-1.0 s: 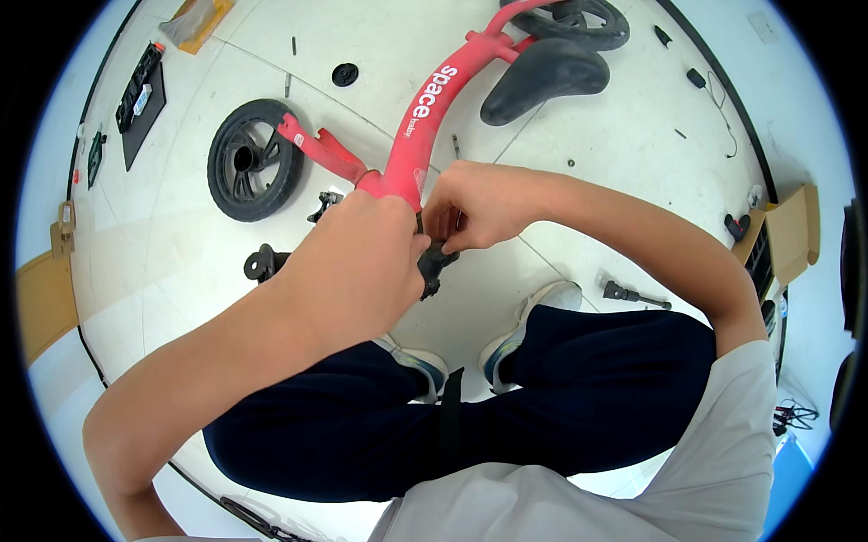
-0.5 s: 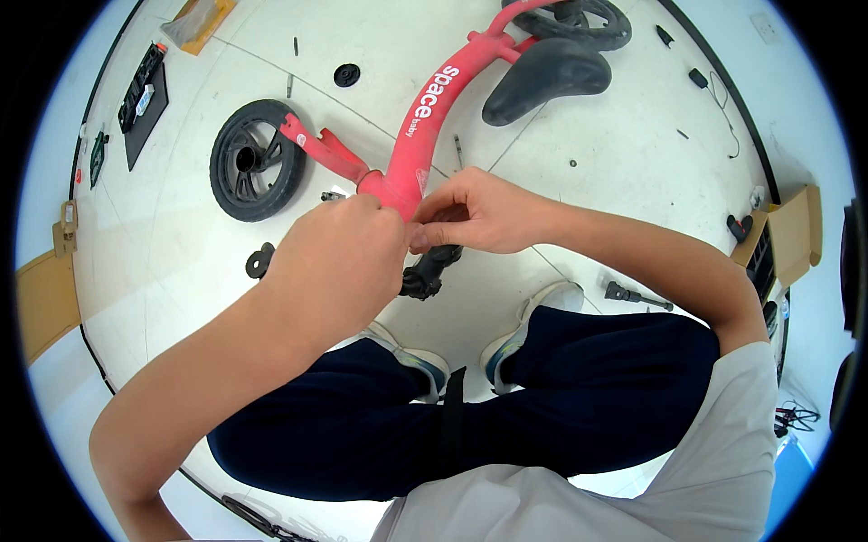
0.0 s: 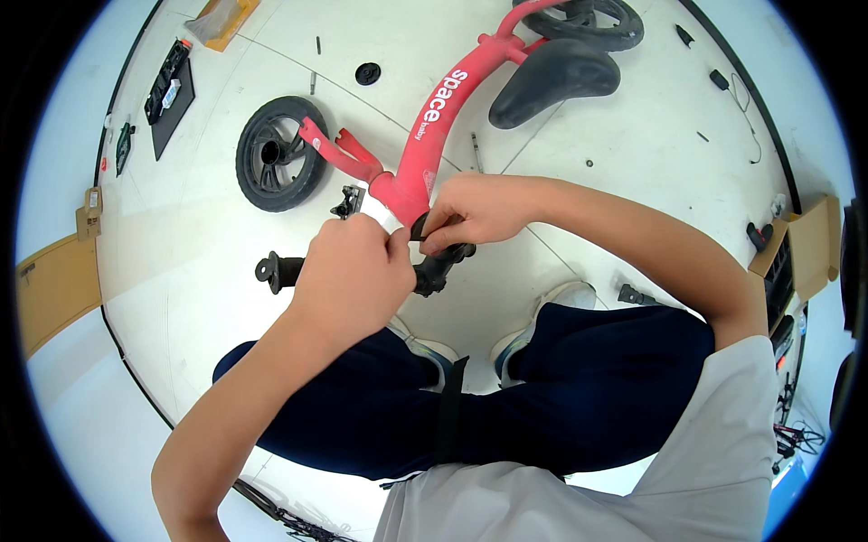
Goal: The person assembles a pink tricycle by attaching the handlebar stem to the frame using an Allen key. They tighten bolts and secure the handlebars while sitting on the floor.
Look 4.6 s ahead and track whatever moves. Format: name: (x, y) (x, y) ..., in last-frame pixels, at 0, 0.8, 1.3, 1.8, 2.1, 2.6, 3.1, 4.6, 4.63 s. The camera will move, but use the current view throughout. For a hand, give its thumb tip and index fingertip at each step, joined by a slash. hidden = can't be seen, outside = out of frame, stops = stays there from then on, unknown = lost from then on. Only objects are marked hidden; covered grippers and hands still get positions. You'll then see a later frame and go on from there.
black Allen key: (414, 240) (421, 228) (410, 228) (421, 226) (431, 231) hidden hidden hidden hidden
left hand: (400, 239)/(380, 270) (407, 219)/(394, 215) (397, 211)/(386, 206) (372, 217)/(383, 210) (378, 214)/(389, 210) (436, 233)/(416, 228) (426, 214)/(410, 210) (425, 217)/(435, 201) (424, 212)/(432, 196)
right hand: (434, 253)/(437, 251) (435, 248)/(429, 245) (443, 250)/(449, 241) (450, 244)/(452, 236) (452, 244)/(451, 237) (460, 241)/(455, 234) (470, 243)/(472, 237) (453, 241)/(449, 232) (455, 242)/(452, 232)

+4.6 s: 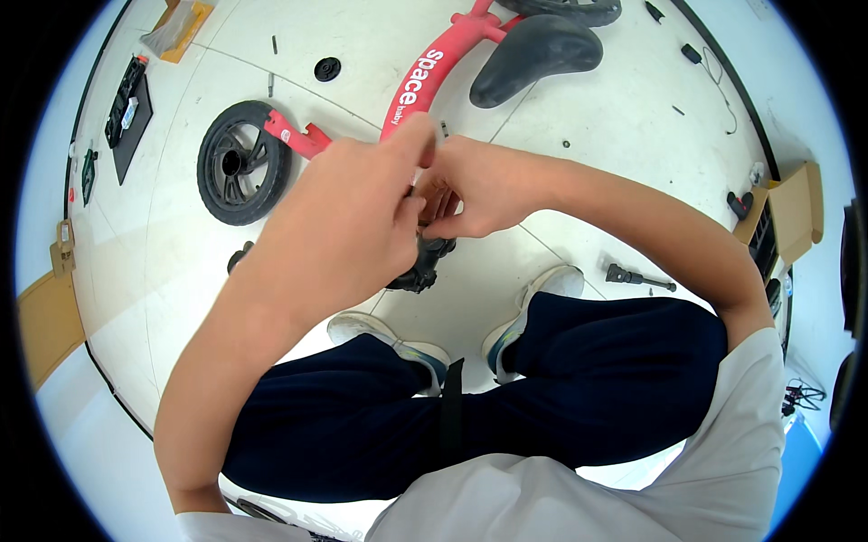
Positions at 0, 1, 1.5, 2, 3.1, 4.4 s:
black Allen key: hidden hidden (402, 241) hidden (412, 198) (396, 164)
left hand: (405, 204)/(412, 185) (399, 207)/(380, 214) (391, 258)/(402, 235) (403, 184)/(400, 163) (409, 231)/(418, 194) (340, 159)/(351, 149)
right hand: (439, 236)/(434, 225) (444, 226)/(445, 220) (449, 231)/(444, 231) (463, 236)/(463, 223) (452, 210)/(441, 211) (443, 241)/(427, 244)

